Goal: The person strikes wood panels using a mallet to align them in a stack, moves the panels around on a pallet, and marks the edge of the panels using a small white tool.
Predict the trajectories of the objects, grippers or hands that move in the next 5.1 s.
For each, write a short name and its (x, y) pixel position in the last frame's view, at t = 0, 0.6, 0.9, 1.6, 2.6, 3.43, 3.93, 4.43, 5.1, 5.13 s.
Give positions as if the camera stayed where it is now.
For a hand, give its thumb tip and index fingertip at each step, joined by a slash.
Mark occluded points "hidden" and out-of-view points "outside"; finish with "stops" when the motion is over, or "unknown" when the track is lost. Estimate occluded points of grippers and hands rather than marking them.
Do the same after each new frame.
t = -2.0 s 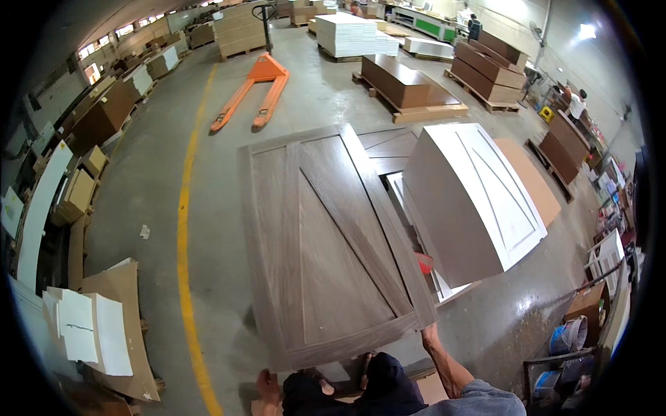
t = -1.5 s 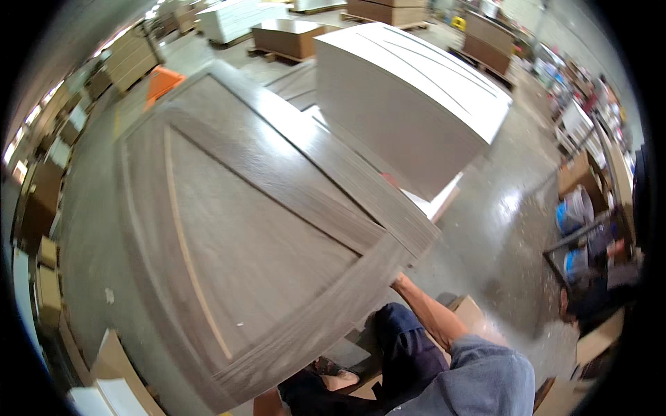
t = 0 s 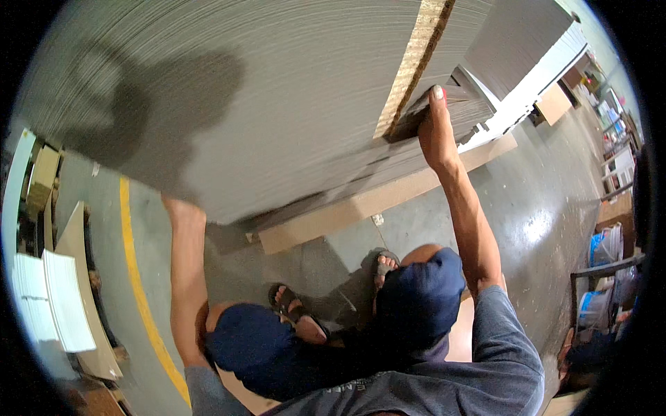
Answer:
red rubber mallet: (443, 55) (443, 55) (443, 55) (443, 55) (443, 55) (436, 68) (453, 105) (454, 107) (470, 218) (466, 222)
stack of grey wood-grain door panels: (281, 88) (285, 88) (285, 83) (265, 107) (257, 101) (264, 96) stops
left hand: (166, 161)/(181, 150) (156, 161)/(172, 140) (165, 178)/(174, 143) (201, 167)/(196, 163) (216, 214)/(203, 208) (205, 221)/(195, 218) (214, 239)/(203, 215) (216, 241)/(205, 216) (224, 235)/(215, 234) (223, 233)/(213, 234)
right hand: (439, 88)/(415, 79) (436, 80)/(403, 81) (431, 76)/(399, 73) (433, 85)/(402, 77) (414, 160)/(430, 124) (451, 122)/(449, 119) (458, 131)/(454, 138) (437, 125)/(434, 137) (454, 216)/(449, 217) (447, 220)/(443, 222)

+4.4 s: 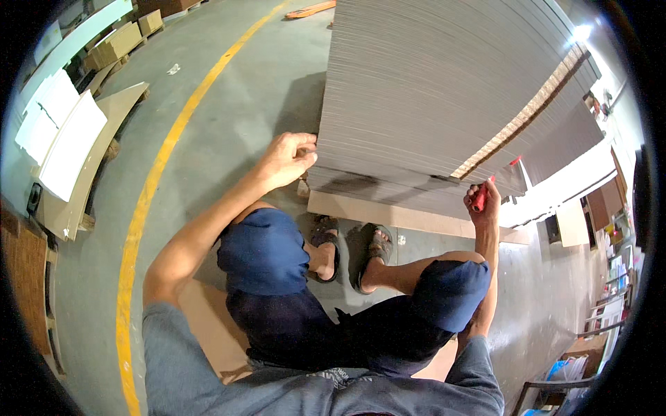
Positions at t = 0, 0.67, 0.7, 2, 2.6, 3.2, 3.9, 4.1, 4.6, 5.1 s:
red rubber mallet: (496, 179) (499, 257) (495, 260) (469, 216) (470, 224) (468, 216) (476, 215) (481, 209) (484, 208) (466, 226)
left hand: (311, 158)/(310, 140) (321, 158)/(307, 157) (322, 156)/(306, 156) (317, 154)/(303, 154) (314, 159)/(299, 158) (317, 161)/(304, 160) (313, 160)/(302, 161) (316, 158)/(306, 158) stops
right hand: (483, 179)/(478, 186) (472, 244)/(467, 244) (465, 246)/(461, 247) (427, 220)/(434, 211) (437, 222)/(437, 218) (439, 219)/(441, 216) (445, 216)/(443, 216) (450, 213)/(446, 215) (460, 209)/(454, 211) (435, 223)/(431, 223)

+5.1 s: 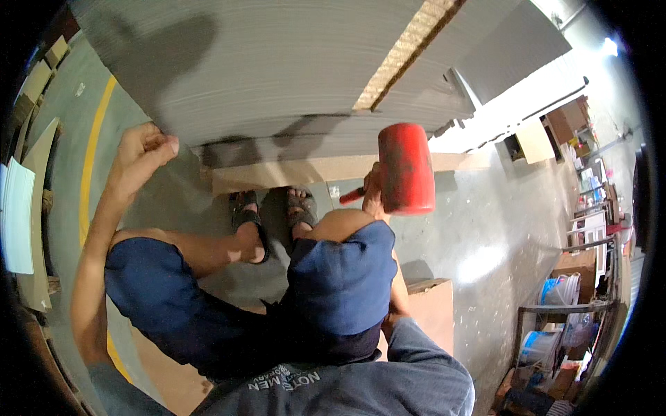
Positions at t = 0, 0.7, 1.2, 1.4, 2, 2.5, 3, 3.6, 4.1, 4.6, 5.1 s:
red rubber mallet: (401, 172) (461, 174) (495, 158) (424, 108) (237, 181) (237, 164) (231, 162) (227, 147) (146, 165) (133, 133) (133, 134)
left hand: (176, 142)/(169, 147) (176, 151)/(179, 132) (188, 188)/(179, 124) (263, 201)/(251, 138) (237, 211)/(227, 192) (239, 194)/(232, 178) (230, 185)/(225, 167) (224, 185)/(221, 165) (165, 187)/(176, 186) (146, 155)/(157, 159) (146, 153)/(158, 159)
right hand: (366, 169)/(361, 169) (418, 163)/(417, 164) (391, 147)/(396, 75) (218, 124)/outside (334, 201)/(321, 186) (332, 201)/(324, 186) (332, 204)/(321, 190) (333, 207)/(324, 192) (333, 207)/(324, 195) (328, 207)/(320, 195) (320, 205)/(315, 194)

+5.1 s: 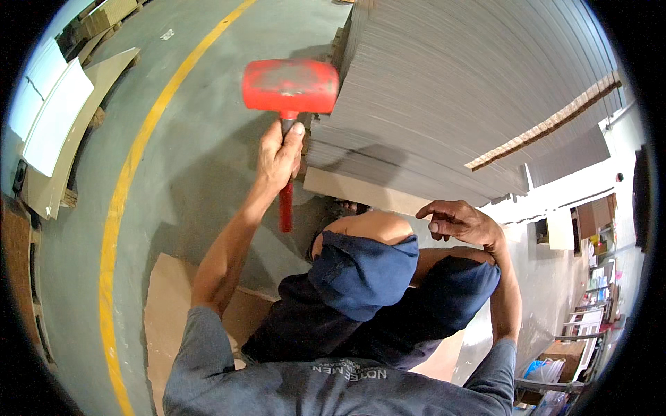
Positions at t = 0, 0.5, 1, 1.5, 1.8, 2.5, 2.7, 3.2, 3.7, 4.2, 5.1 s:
red rubber mallet: (289, 99) (290, 104) (293, 108) (314, 37) (317, 31) outside outside hidden hidden hidden (233, 293)
left hand: (300, 123)/(302, 134) (300, 129)/(300, 140) (296, 135)/(294, 146) (305, 78)/(308, 92) (303, 77)/(305, 89) (304, 57)/(306, 73) (309, 49)/(310, 65) outside/(294, 3) outside outside/(370, 15) (265, 135)/(261, 135)
right hand: (430, 227)/(421, 219) (432, 228)/(422, 221) (432, 228)/(422, 219) (436, 230)/(426, 221) (435, 229)/(426, 221) (435, 229)/(425, 222) (435, 228)/(425, 222) (462, 199)/(452, 191) (624, 132)/(620, 116) (620, 109)/(614, 89) (617, 104)/(607, 90)

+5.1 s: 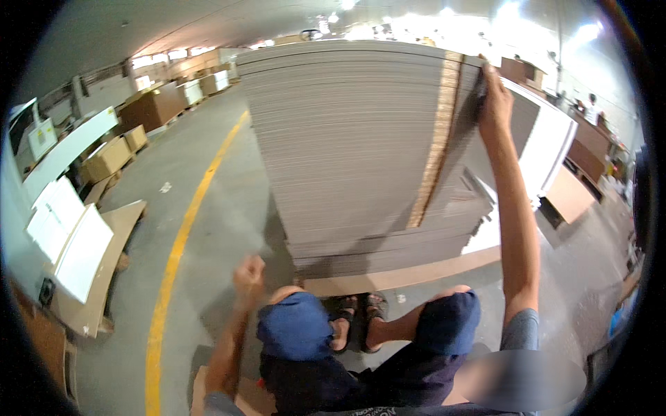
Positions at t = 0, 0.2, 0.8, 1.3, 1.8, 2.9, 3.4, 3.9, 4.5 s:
left hand: (256, 266)/(254, 266) (232, 129)/(232, 124) (245, 57)/(240, 54) (242, 61)/(241, 58) (248, 70)/(253, 72) (247, 61)/(241, 59) (247, 70)/(234, 69) (259, 92)/(239, 88) (257, 90)/(230, 88)
right hand: (486, 66)/(479, 62) (487, 71)/(477, 73) (484, 63)/(474, 68) (483, 66)/(473, 69) (484, 72)/(471, 74) (484, 64)/(471, 70) (480, 76)/(473, 76) (474, 90)/(473, 81) (470, 83)/(476, 74)

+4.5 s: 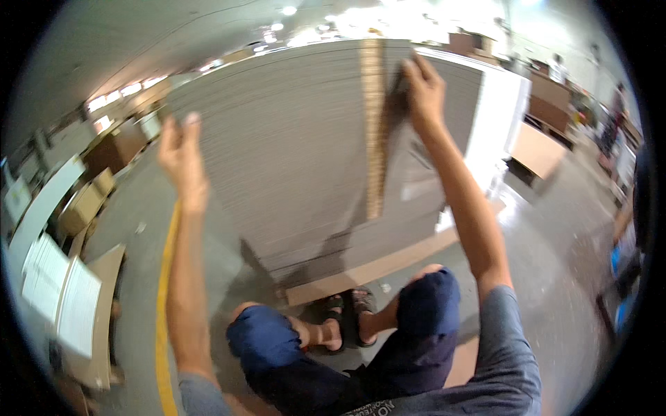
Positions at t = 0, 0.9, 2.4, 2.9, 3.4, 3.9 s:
red rubber mallet: hidden hidden hidden (255, 331) (280, 340) (296, 340)
stack of grey wood-grain door panels: (297, 140) (294, 146) (298, 172) stops
left hand: (193, 118)/(171, 119) (182, 92)/(174, 85) (266, 258)/(251, 247) (276, 285)/(270, 270) (298, 345)/(288, 334) (296, 358)/(292, 355)
right hand: (402, 65)/(409, 55) (415, 50)/(414, 55) (406, 197)/(413, 185) (424, 186)/(425, 179) (420, 186)/(424, 179) (405, 197)/(405, 197)

